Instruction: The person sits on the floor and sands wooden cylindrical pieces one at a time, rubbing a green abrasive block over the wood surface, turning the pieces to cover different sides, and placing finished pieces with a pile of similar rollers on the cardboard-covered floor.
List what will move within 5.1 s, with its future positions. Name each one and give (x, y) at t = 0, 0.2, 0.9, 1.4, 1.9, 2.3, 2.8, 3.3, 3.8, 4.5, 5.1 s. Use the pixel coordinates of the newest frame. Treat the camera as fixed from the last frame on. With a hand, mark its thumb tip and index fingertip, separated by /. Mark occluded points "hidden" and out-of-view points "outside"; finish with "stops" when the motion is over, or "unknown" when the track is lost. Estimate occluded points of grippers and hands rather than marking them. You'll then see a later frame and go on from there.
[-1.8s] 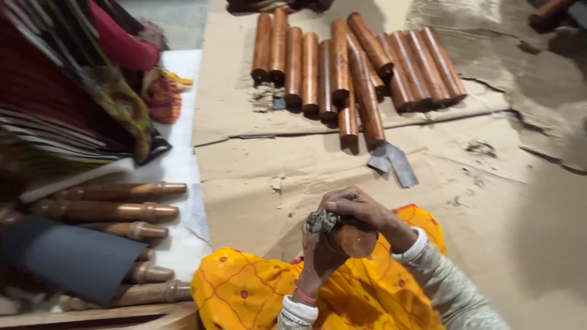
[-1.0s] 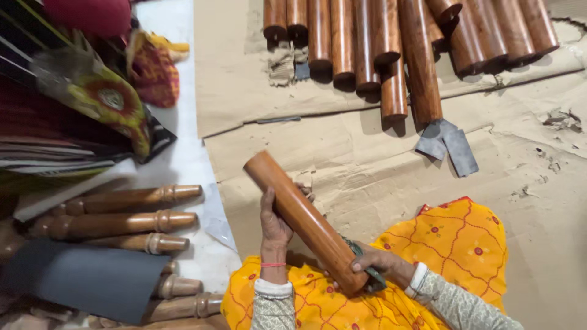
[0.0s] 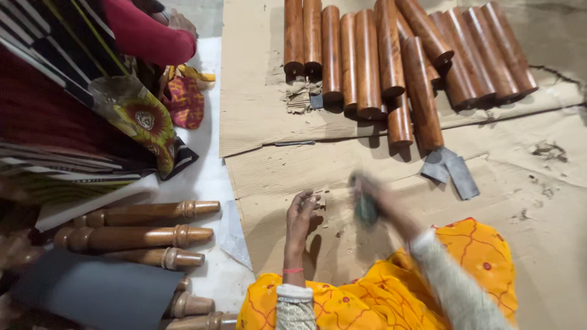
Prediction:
green abrasive cloth pad: (365, 204) (371, 279) (385, 238) (369, 238) (420, 237) (463, 249) (460, 246) (461, 240) (305, 148) (337, 198) (370, 249)
polished wooden cylinder: hidden hidden hidden hidden hidden hidden (300, 169) (300, 169) (300, 169) (320, 190) (350, 255)
left hand: (313, 197)/(313, 191) (319, 194)/(316, 186) (380, 249)/(379, 234) (370, 233)/(365, 224) (411, 273)/(412, 260) (329, 223)/(316, 206) (325, 228)/(315, 207) (318, 241)/(309, 221) (269, 302)/(262, 296) (257, 313)/(259, 300) (323, 269)/(313, 252)
right hand: (356, 180)/(352, 178) (372, 240)/(352, 255) (393, 252)/(395, 227) (399, 232)/(404, 208) (448, 214)/(416, 212) (490, 223)/(452, 218) (490, 218)/(451, 215) (490, 216)/(452, 210) (306, 163)/(300, 153) (299, 205)/(288, 183) (359, 274)/(369, 232)

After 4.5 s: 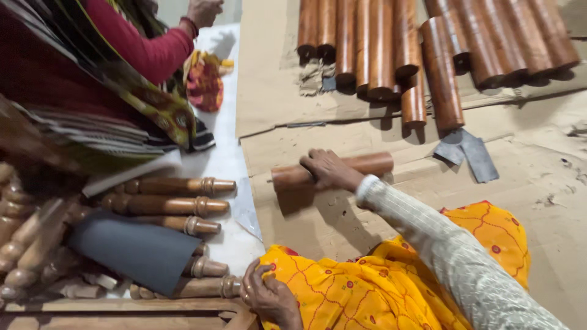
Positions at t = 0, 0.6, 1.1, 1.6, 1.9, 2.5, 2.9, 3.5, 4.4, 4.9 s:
green abrasive cloth pad: (343, 177) (372, 225) (365, 223) (373, 227) (383, 225) (410, 218) (436, 213) (462, 208) (439, 217) (390, 235)
polished wooden cylinder: (332, 171) (354, 231) (365, 238) (366, 260) (380, 261) (381, 240) (417, 235) (430, 224) (428, 235) (354, 211)
left hand: (266, 279)/(268, 267) (327, 242)/(319, 227) (355, 220)/(346, 191) (376, 296)/(345, 238) (403, 274)/(384, 225) (400, 234)/(366, 198) (436, 246)/(394, 199) (450, 240)/(414, 215) (447, 257)/(416, 218) (370, 212)/(348, 193)
right hand: (310, 185)/(300, 163) (361, 248)/(371, 209) (367, 229)/(358, 207) (368, 217)/(363, 228) (368, 242)/(349, 235) (376, 223)/(362, 234) (424, 222)/(423, 201) (445, 206)/(444, 193) (445, 202)/(433, 205) (392, 210)/(386, 213)

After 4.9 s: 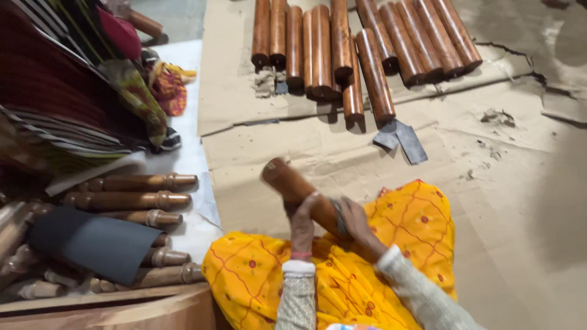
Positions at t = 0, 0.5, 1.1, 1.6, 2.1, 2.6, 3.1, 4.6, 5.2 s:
green abrasive cloth pad: (339, 216) (356, 202) (332, 183) (366, 181) (314, 184) (293, 188) (293, 171) (333, 236) (403, 171)
polished wooden cylinder: (305, 197) (338, 209) (329, 214) (326, 217) (310, 196) (273, 156) (294, 166) (303, 172) (399, 112)
left hand: (316, 193)/(298, 180) (313, 197)/(329, 196) (363, 222)/(337, 197) (335, 219)/(309, 199) (325, 200)/(289, 176) (297, 189)/(286, 180) (315, 190)/(284, 166) (323, 224)/(289, 181) (303, 189)/(298, 190)
right hand: (339, 193)/(336, 198) (365, 197)/(367, 195) (337, 169)/(345, 179) (374, 161)/(361, 160) (295, 158)/(288, 152) (280, 158)/(284, 154) (268, 154)/(280, 130) (329, 222)/(319, 218) (390, 156)/(399, 139)

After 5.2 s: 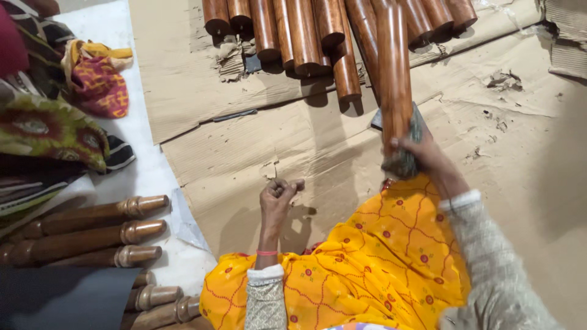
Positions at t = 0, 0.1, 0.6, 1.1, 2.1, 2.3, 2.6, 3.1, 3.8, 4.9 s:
green abrasive cloth pad: (405, 154) (401, 120) (375, 116) (411, 208) (402, 204) (399, 203) (360, 197) (316, 192) (319, 207) (241, 152)
polished wooden cylinder: (395, 81) (385, 56) (372, 60) stops
polished wooden cylinder: hidden hidden hidden hidden hidden hidden hidden hidden (205, 176) (189, 178)
left hand: (294, 184)/(289, 185) (295, 187)/(291, 187) (275, 183)/(280, 182) (244, 197)/(287, 179) (201, 217)/(241, 168) (203, 214)/(242, 168) (213, 207)/(250, 166) (319, 214)/(319, 195) (318, 225)/(318, 206) (199, 200)/(196, 193)
right hand: (392, 140)/(397, 114) (386, 108)/(397, 88) (365, 107)/(368, 92) (419, 199)/(386, 196) (432, 177)/(385, 176) (429, 175)/(385, 175) (366, 189)/(353, 168) (326, 197)/(322, 163) (334, 224)/(325, 180) (251, 180)/(226, 147)

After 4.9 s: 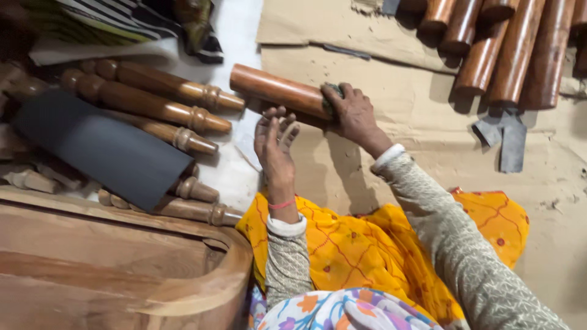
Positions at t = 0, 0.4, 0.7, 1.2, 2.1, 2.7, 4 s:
green abrasive cloth pad: (332, 93) (382, 168) (418, 223) (450, 213) (391, 182) (392, 189) (549, 190)
polished wooden cylinder: (286, 93) (387, 171) (456, 236) (436, 228) (394, 226) (424, 251) (503, 199)
left hand: (273, 121)/(271, 112) (265, 117)/(292, 95) (363, 201)/(386, 169) (367, 198)/(366, 166) (338, 226)/(325, 166) (407, 271)/(376, 185) (487, 199)/(477, 167)
right hand: (325, 126)/(322, 81) (421, 224)/(405, 186) (466, 225)/(431, 211) (461, 223)/(438, 189) (391, 180)/(380, 174) (400, 181)/(385, 186) (547, 190)/(538, 186)

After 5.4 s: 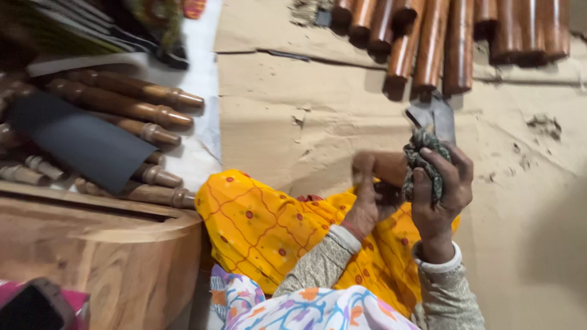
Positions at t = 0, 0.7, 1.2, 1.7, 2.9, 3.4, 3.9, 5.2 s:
green abrasive cloth pad: (425, 165) (385, 148) (423, 122) (433, 138) (401, 200) (324, 255) (390, 185) (436, 192)
polished wooden cylinder: (387, 168) (410, 129) (413, 143) (416, 156) (362, 139) (324, 176) (418, 116) (427, 18)
left hand: (371, 150)/(403, 165) (404, 151)/(386, 120) (406, 164)/(401, 134) (415, 166)/(408, 133) (376, 141)/(353, 114) (290, 120)/(322, 121) (309, 132)/(318, 133) (301, 112)/(308, 109)
right hand: (427, 170)/(433, 157) (390, 176)/(387, 154) (401, 138)/(406, 124) (434, 139)/(440, 124) (407, 194)/(403, 179) (358, 234)/(315, 213) (410, 185)/(410, 165) (463, 175)/(433, 160)

